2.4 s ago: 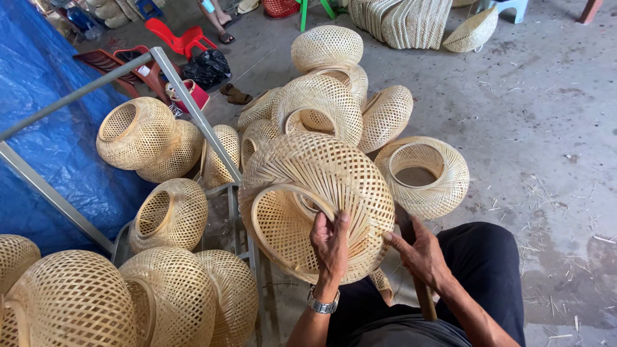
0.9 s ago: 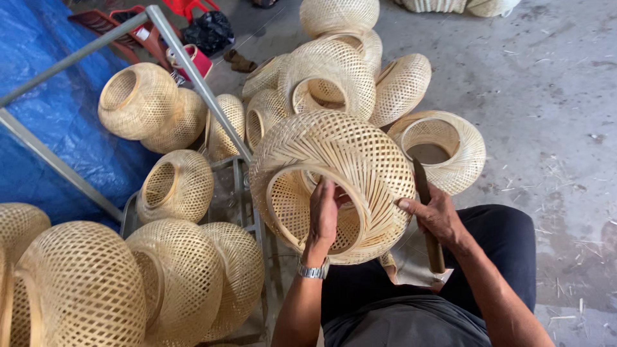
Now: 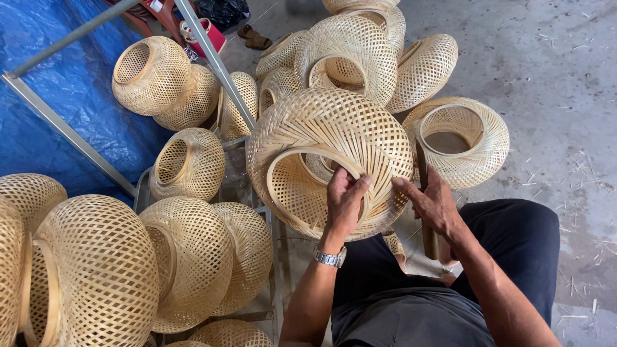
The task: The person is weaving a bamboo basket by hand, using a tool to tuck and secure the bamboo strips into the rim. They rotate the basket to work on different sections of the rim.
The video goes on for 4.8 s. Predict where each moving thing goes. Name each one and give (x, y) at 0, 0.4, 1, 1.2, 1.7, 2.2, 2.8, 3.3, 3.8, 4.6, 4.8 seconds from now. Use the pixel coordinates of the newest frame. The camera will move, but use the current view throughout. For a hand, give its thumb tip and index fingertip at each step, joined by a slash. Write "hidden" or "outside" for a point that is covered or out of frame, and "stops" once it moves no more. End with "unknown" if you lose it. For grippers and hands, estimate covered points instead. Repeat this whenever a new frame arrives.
round woven bamboo basket: (330, 164) (323, 169) (323, 172) (324, 172) (322, 174) (319, 177) (325, 172) (328, 170) (337, 170) (353, 174) (350, 172)
knife with wooden handle: (426, 200) (422, 235) (416, 235) (416, 235) (416, 236) (410, 240) (425, 233) (435, 211) (436, 223) stops
left hand: (370, 177)/(366, 165) (364, 176)/(358, 165) (365, 180)/(360, 170) (366, 180)/(361, 171) (368, 185)/(359, 171) (371, 185)/(361, 171) (370, 188)/(357, 170) (369, 189)/(360, 176) (371, 185)/(360, 186) (398, 201)/(385, 190) (388, 191)/(380, 179)
right hand: (397, 181)/(411, 163) (403, 211)/(394, 215) (394, 208)/(392, 220) (394, 207)/(390, 221) (392, 212)/(394, 223) (391, 210)/(387, 221) (399, 206)/(392, 221) (407, 199)/(411, 214) (405, 210)/(418, 184) (413, 211)/(423, 207) (410, 207)/(422, 207)

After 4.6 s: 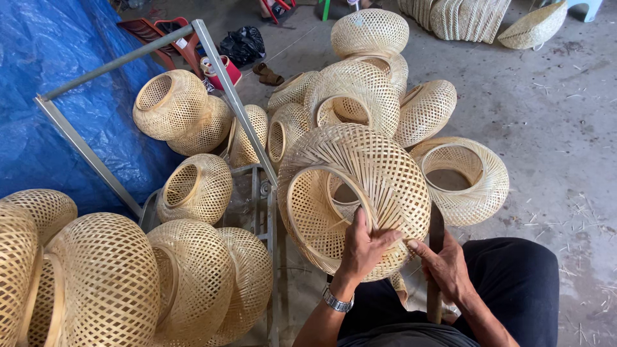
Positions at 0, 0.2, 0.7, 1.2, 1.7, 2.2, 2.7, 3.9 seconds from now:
round woven bamboo basket: (354, 202) (352, 200) (350, 197) (350, 197) (348, 198) (350, 213) (345, 213) (335, 212)
knife with wooden handle: (435, 262) (433, 258) (430, 254) (431, 253) (434, 253) (434, 259) (429, 262) (504, 273)
left hand: (397, 230)/(384, 219) (387, 220)/(379, 208) (364, 208)/(375, 196) (384, 225)/(376, 196) (389, 229)/(380, 206) (386, 221)/(377, 219) (381, 221)/(377, 225) (374, 225)/(361, 214)
right hand: (411, 241)/(421, 237) (408, 237)/(420, 238) (406, 234)/(416, 235) (408, 233)/(418, 232) (417, 229)/(421, 219) (405, 240)/(422, 225) (400, 242)/(414, 228) (488, 266)/(490, 260)

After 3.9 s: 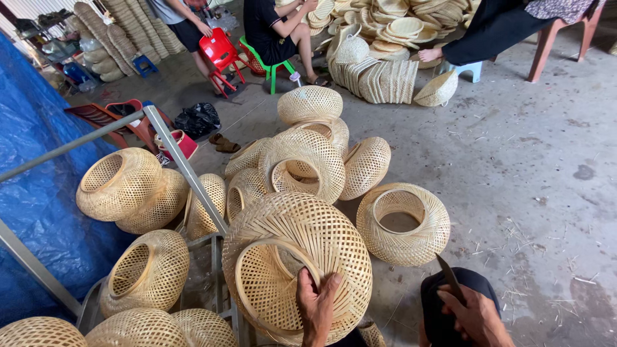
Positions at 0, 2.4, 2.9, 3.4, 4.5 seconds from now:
knife with wooden handle: (461, 299) hidden (431, 298) (395, 287) (424, 311)
left hand: (336, 275)/(323, 265) (326, 278)/(315, 268) (322, 266)/(318, 264) (337, 279)/(325, 259) (329, 276)/(321, 259)

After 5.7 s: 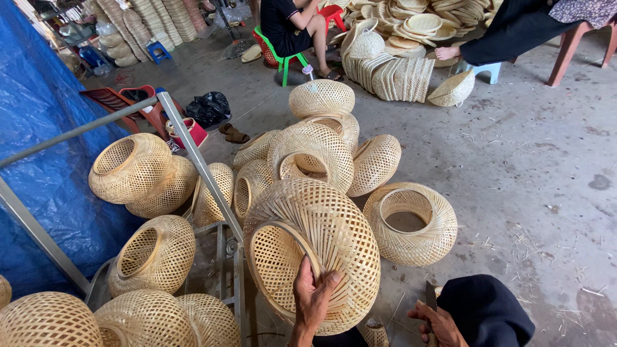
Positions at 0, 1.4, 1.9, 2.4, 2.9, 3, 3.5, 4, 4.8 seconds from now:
round woven bamboo basket: (311, 256) (316, 239) (307, 240) (309, 238) (312, 239) (312, 239) (319, 245) (319, 248) (322, 243)
knife with wooden handle: (433, 316) (402, 259) (402, 255) (422, 274) (421, 281) (420, 281) (425, 279) (451, 250) (415, 296)
left hand: (335, 272)/(328, 254) (329, 250)/(338, 241) (346, 259)/(334, 236) (349, 259)/(335, 234) (352, 263)/(340, 236) (353, 263)/(341, 236) (357, 266)/(349, 240) (354, 267)/(345, 244) (349, 255)/(348, 250)
right hand: (419, 300)/(418, 309) (377, 253)/(383, 220) (384, 238)/(385, 221) (393, 270)/(393, 242) (376, 278)/(366, 238) (375, 276)/(361, 239) (382, 271)/(354, 249) (429, 224)/(431, 203) (382, 271)/(390, 240)

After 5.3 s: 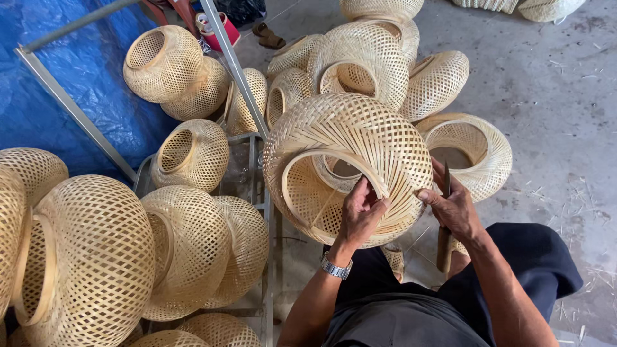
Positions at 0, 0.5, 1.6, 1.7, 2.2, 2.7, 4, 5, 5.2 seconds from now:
knife with wooden handle: (445, 217) (440, 225) (435, 219) (434, 218) (439, 221) (438, 223) (482, 224) (511, 190) (506, 211)
left hand: (387, 199)/(384, 174) (380, 185)/(376, 184) (393, 195)/(391, 183) (394, 196)/(391, 184) (365, 183)/(378, 181) (396, 190)/(381, 175) (373, 170)/(377, 166) (372, 175)/(377, 166) (371, 176)/(377, 166)
right hand: (419, 194)/(428, 158) (409, 201)/(423, 167) (404, 193)/(432, 160) (404, 193)/(434, 160) (410, 196)/(424, 163) (412, 196)/(423, 167) (415, 217)/(416, 175) (487, 146)/(490, 127) (482, 169)/(490, 153)

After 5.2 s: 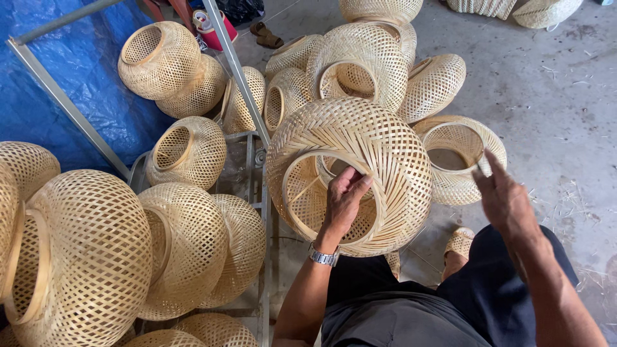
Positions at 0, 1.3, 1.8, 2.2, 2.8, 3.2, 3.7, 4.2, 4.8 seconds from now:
knife with wooden handle: (503, 214) (450, 229) (440, 223) (432, 223) (445, 236) (438, 242) (434, 237) (442, 235) (440, 238)
left hand: (369, 178)/(375, 167) (364, 175)/(361, 155) (366, 181)/(359, 162) (371, 181)/(360, 165) (358, 172)/(350, 159) (357, 171)/(349, 160) (360, 179)/(349, 163) (352, 192)/(342, 179) (363, 199)/(344, 174)
right hand: (480, 172)/(487, 156) (425, 201)/(427, 186) (405, 203)/(405, 188) (400, 203)/(401, 189) (423, 208)/(426, 197) (403, 224)/(412, 195) (381, 226)/(390, 186) (389, 230)/(394, 186) (387, 233)/(389, 192)

